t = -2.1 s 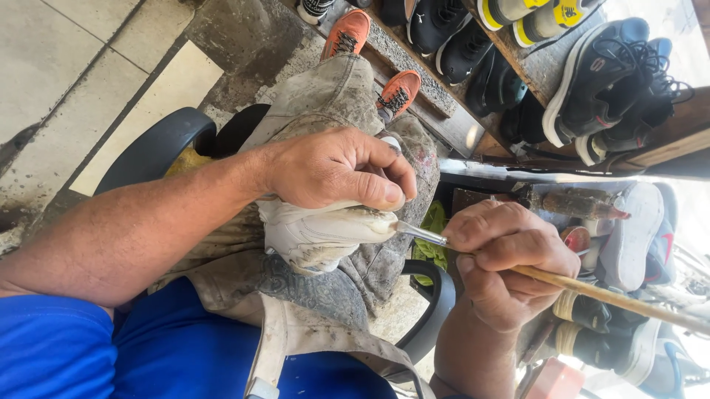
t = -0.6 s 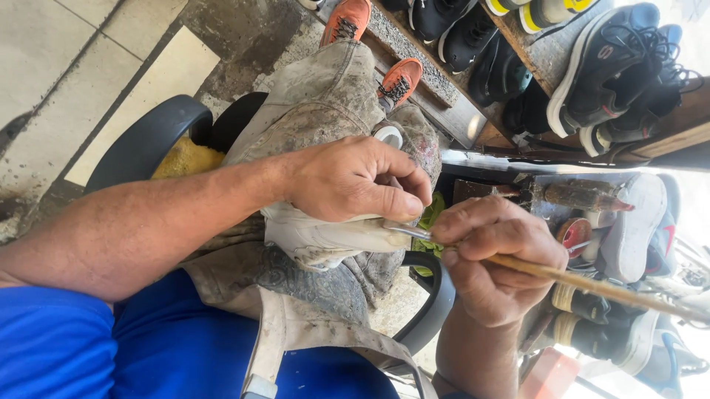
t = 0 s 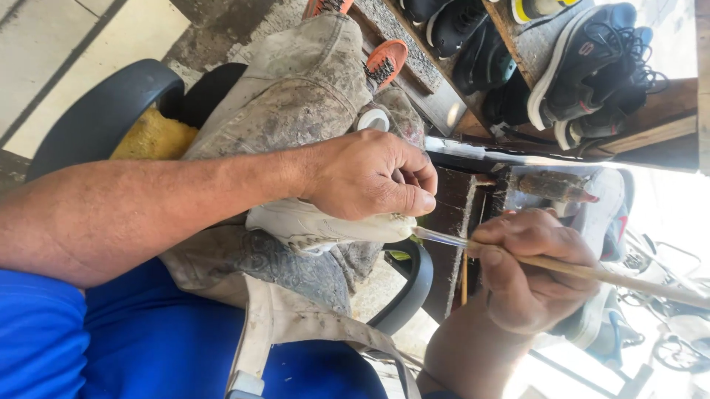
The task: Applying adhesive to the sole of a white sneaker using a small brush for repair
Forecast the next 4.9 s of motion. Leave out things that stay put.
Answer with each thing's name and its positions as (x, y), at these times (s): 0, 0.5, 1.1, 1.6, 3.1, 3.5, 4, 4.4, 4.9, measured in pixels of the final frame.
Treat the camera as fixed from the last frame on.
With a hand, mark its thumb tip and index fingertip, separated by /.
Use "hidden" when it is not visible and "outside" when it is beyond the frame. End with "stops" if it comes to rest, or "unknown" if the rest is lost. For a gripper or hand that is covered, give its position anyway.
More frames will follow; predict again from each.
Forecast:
white sneaker: (324, 224) (328, 225) (335, 225) (332, 218) (299, 141) (295, 163) (295, 164) (304, 151) (370, 185)
small wooden-handled brush: (562, 267) (501, 287) (476, 311) (463, 308) (442, 146) (536, 225) (514, 215) (523, 229) (495, 271)
left hand: (428, 206)/(420, 215) (437, 204)/(428, 209) (448, 196)/(432, 206) (446, 194)/(431, 200) (353, 40)/(362, 56) (391, 98)/(391, 123) (390, 110)/(390, 132) (395, 77)/(397, 96) (380, 170)/(391, 137)
right hand: (484, 244)/(506, 243) (409, 248)/(427, 256) (421, 253)/(429, 266) (421, 257)/(427, 272) (412, 141)/(424, 143) (491, 229)/(509, 214) (416, 197)/(433, 201) (408, 193)/(427, 204) (421, 214)/(434, 225)

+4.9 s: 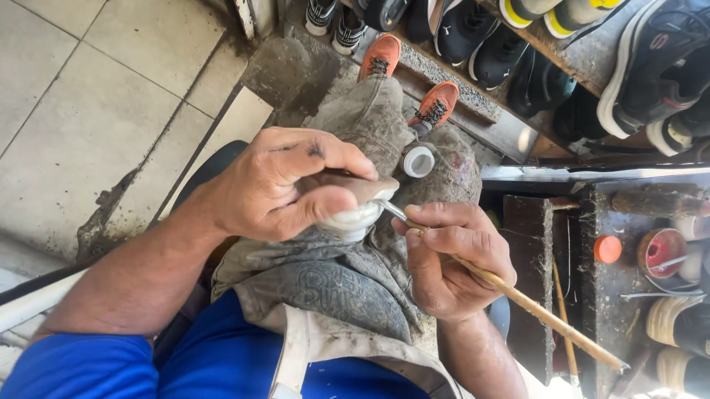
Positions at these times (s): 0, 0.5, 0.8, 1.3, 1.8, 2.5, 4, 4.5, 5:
white sneaker: (349, 208) (332, 229) (336, 241) (344, 235) (340, 248) (335, 229) (328, 220) (329, 222) (323, 229)
small wooden-handled brush: (499, 285) (468, 310) (464, 320) (464, 330) (468, 327) (517, 250) (432, 307) (422, 310) (457, 308)
left hand: (348, 194)/(367, 168) (351, 210)/(357, 193) (353, 212)/(362, 201) (349, 205)/(354, 201) (351, 215)/(354, 212) (327, 197)/(342, 187) (336, 187)/(331, 190) (340, 185)/(331, 192) (339, 193)/(336, 192)
right hand: (417, 234)/(430, 243) (405, 267)/(412, 276) (403, 271)/(410, 284) (403, 276)/(404, 282) (402, 285)/(411, 293) (477, 206)/(478, 228) (385, 261)/(393, 270) (379, 277)/(383, 284) (405, 267)/(411, 281)

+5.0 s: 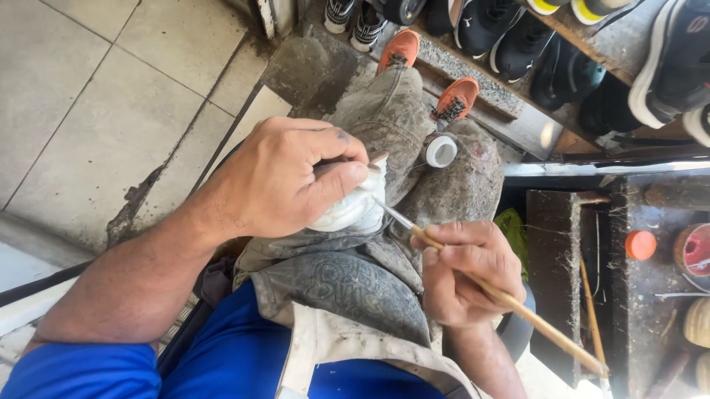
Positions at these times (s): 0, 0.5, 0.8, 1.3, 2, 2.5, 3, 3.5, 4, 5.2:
white sneaker: (351, 204) (354, 207) (357, 208) (364, 201) (405, 178) (403, 179) (389, 176) (386, 154) (388, 147) (391, 142)
small wooden-handled brush: (486, 287) (483, 245) (482, 279) (450, 292) (499, 271) (509, 276) (550, 269) (474, 169) (517, 182) (493, 219)
left hand: (367, 167)/(363, 168) (371, 166)/(367, 171) (378, 176)/(373, 181) (396, 157)/(397, 157) (416, 189)/(455, 154) (389, 208)/(436, 153) (357, 207)/(409, 143) (334, 168)/(388, 122) (346, 138)/(392, 101) (367, 110)/(421, 95)
right hand: (431, 246)/(438, 260) (442, 232)/(453, 231) (420, 250)/(436, 256) (419, 233)/(419, 247) (468, 215)/(469, 231) (459, 217)/(466, 230) (497, 217)/(483, 235) (457, 161)/(454, 160) (497, 173)/(508, 172) (462, 188)/(463, 193)

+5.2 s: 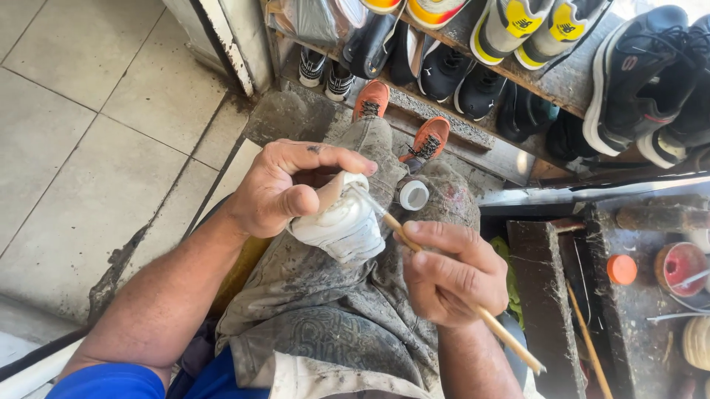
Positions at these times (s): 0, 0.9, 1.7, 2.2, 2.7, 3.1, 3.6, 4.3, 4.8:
white sneaker: (338, 219) (335, 247) (331, 251) (332, 277) (322, 263) (322, 256) (327, 249) (332, 263) (335, 260)
small wooden-handled brush: (447, 278) (454, 304) (450, 310) (469, 297) (562, 268) (451, 214) (471, 212) (447, 252) (446, 262)
left hand: (305, 202)/(366, 167) (281, 266)/(341, 214) (314, 194)/(373, 173) (353, 216)/(393, 212) (350, 180)/(385, 212) (331, 204)/(374, 200) (332, 181)/(374, 195) (361, 181)/(393, 194) (369, 164)/(393, 194)
right hand: (415, 250)/(417, 255) (415, 273)/(418, 283) (413, 282)/(418, 288) (413, 260)/(415, 274) (489, 224)/(484, 247) (435, 210)/(431, 207) (464, 211)/(471, 211) (416, 238)/(424, 257) (414, 237)/(412, 258)

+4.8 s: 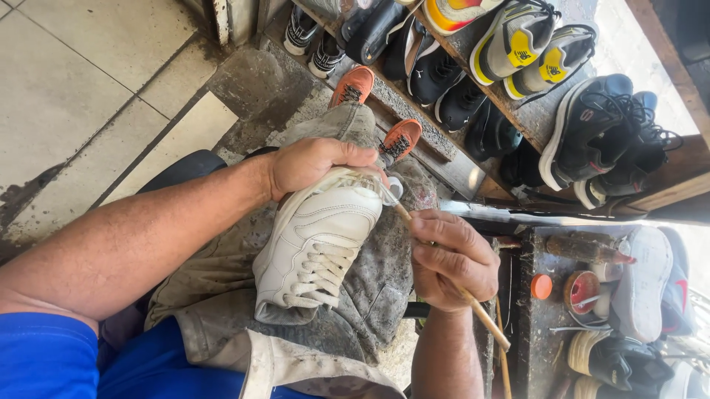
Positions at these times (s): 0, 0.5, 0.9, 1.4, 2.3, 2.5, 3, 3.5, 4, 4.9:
white sneaker: (316, 242) (318, 243) (319, 242) (318, 242) (323, 255) (326, 258) (332, 262) (335, 250) (336, 230) (321, 240)
small wooden-handled brush: (440, 263) (466, 266) (438, 245) (455, 248) (508, 283) (497, 309) (475, 289) (557, 296) (426, 207) (644, 311)
left hand: (373, 151)/(386, 186) (380, 159)/(394, 191) (386, 164)/(396, 196) (382, 160)/(393, 189) (361, 201)/(404, 226) (370, 187)/(414, 206) (387, 193)/(423, 224) (373, 190)/(417, 205) (350, 182)/(390, 194) (358, 173)/(402, 194)
right hand: (412, 234)/(408, 254) (436, 245)/(442, 258) (412, 231)/(430, 240) (425, 228)/(442, 239) (455, 252)/(468, 260) (446, 269)/(460, 282) (435, 263)/(450, 275) (504, 251)/(514, 268) (409, 204)/(409, 198) (658, 351)/(667, 307)

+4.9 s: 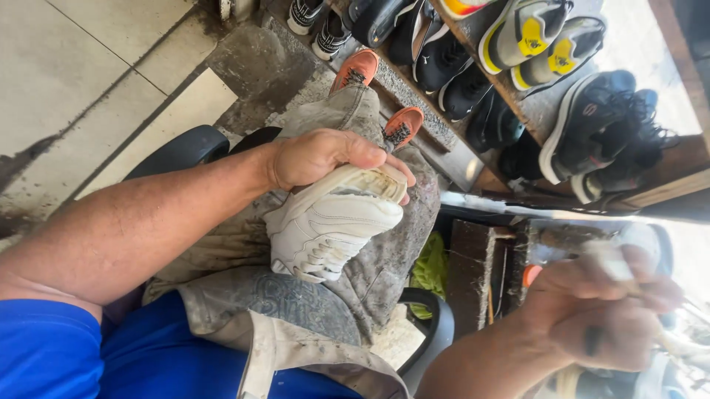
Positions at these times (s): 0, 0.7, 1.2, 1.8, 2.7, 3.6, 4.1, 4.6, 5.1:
white sneaker: (333, 222) (327, 223) (332, 225) (331, 230) (330, 240) (333, 243) (333, 241) (329, 228) (338, 224)
small wooden-handled brush: (643, 305) (497, 222) (497, 235) (499, 243) (476, 227) (457, 275) (497, 271) (528, 291) (445, 216)
left hand: (374, 155)/(414, 180) (388, 164)/(419, 187) (394, 167)/(423, 188) (397, 165)/(426, 188) (420, 188)/(428, 212) (421, 199)/(434, 214) (421, 199)/(431, 219) (401, 172)/(421, 193) (374, 231)/(392, 192)
right hand: (653, 343)/(666, 301) (432, 207)/(453, 206) (412, 214)/(435, 212) (424, 220)/(445, 223) (400, 227)/(422, 223) (386, 245)/(396, 254) (423, 242)/(443, 248) (524, 260)/(533, 280) (386, 216)/(403, 170)

